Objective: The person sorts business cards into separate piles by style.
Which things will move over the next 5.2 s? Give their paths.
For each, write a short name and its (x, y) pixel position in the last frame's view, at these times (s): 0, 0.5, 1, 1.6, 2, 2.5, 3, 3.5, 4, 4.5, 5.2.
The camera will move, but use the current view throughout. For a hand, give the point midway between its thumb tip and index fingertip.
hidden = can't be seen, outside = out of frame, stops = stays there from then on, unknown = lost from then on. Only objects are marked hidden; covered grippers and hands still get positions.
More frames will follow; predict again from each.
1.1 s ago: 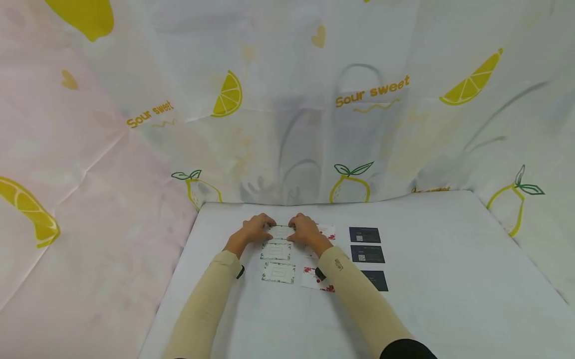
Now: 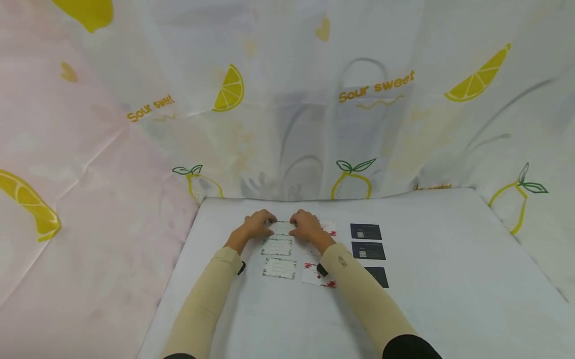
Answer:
left hand: (270, 228) (269, 228) (267, 229) (268, 235) (268, 239) stops
right hand: (285, 229) (285, 228) (285, 231) (279, 236) (278, 243) (278, 246) (277, 247) (277, 248) (278, 246) (279, 236) (281, 244)

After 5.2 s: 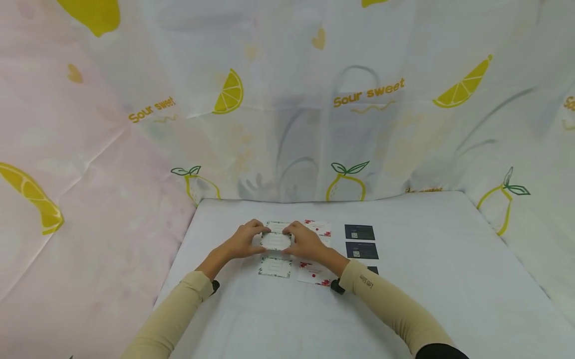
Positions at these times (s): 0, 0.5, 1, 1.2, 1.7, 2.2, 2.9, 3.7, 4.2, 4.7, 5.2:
white card with green leafy border: (276, 241) (277, 242) (278, 237) (279, 233) stops
left hand: (263, 241) (265, 242) (266, 237) (267, 233) (267, 227) (267, 229) (268, 230) (268, 230) (267, 230) stops
right hand: (277, 243) (278, 245) (278, 239) (279, 236) (279, 229) stops

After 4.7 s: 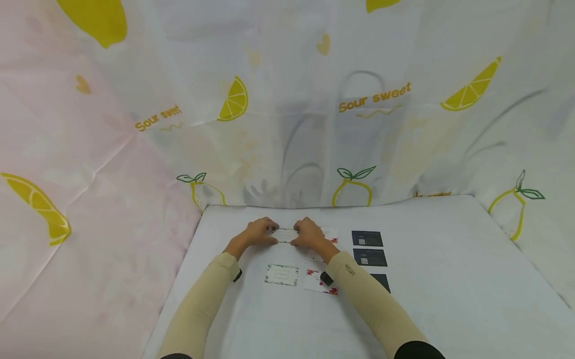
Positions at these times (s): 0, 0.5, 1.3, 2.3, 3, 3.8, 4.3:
left hand: (273, 235) (270, 233) (270, 248) (271, 264) (271, 274) (271, 274) (272, 268)
right hand: (287, 237) (285, 235) (286, 250) (281, 265) (283, 278) (283, 270) (286, 264)

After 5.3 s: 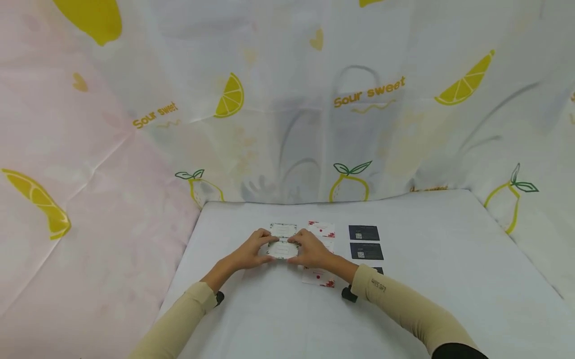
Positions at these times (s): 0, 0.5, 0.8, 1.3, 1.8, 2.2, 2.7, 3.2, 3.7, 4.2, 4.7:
white card with green leafy border: (283, 250) (284, 233) (283, 229) stops
left hand: (272, 249) (272, 234) (270, 230) (272, 232) (271, 231) (271, 231) (270, 230) (288, 222) (310, 226) (309, 233) (309, 236)
right hand: (282, 253) (285, 235) (283, 230) (283, 234) (284, 233) (284, 233) (283, 227) (310, 222) (325, 230) (323, 233) (324, 236)

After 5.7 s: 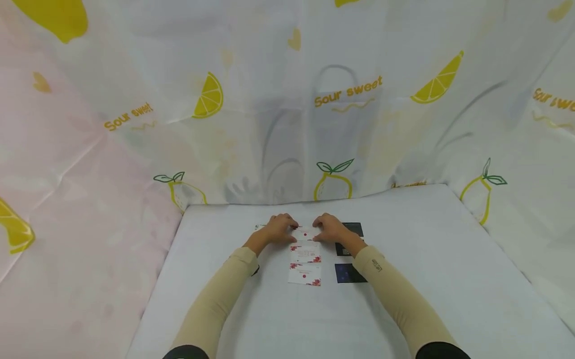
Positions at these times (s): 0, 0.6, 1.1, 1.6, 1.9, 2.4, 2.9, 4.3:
left hand: (293, 235) (293, 235) (291, 231) (290, 232) (291, 245) (292, 256) (292, 258) (294, 251)
right hand: (308, 234) (308, 233) (308, 232) (307, 242) (307, 250) (307, 257) (307, 258) (309, 244)

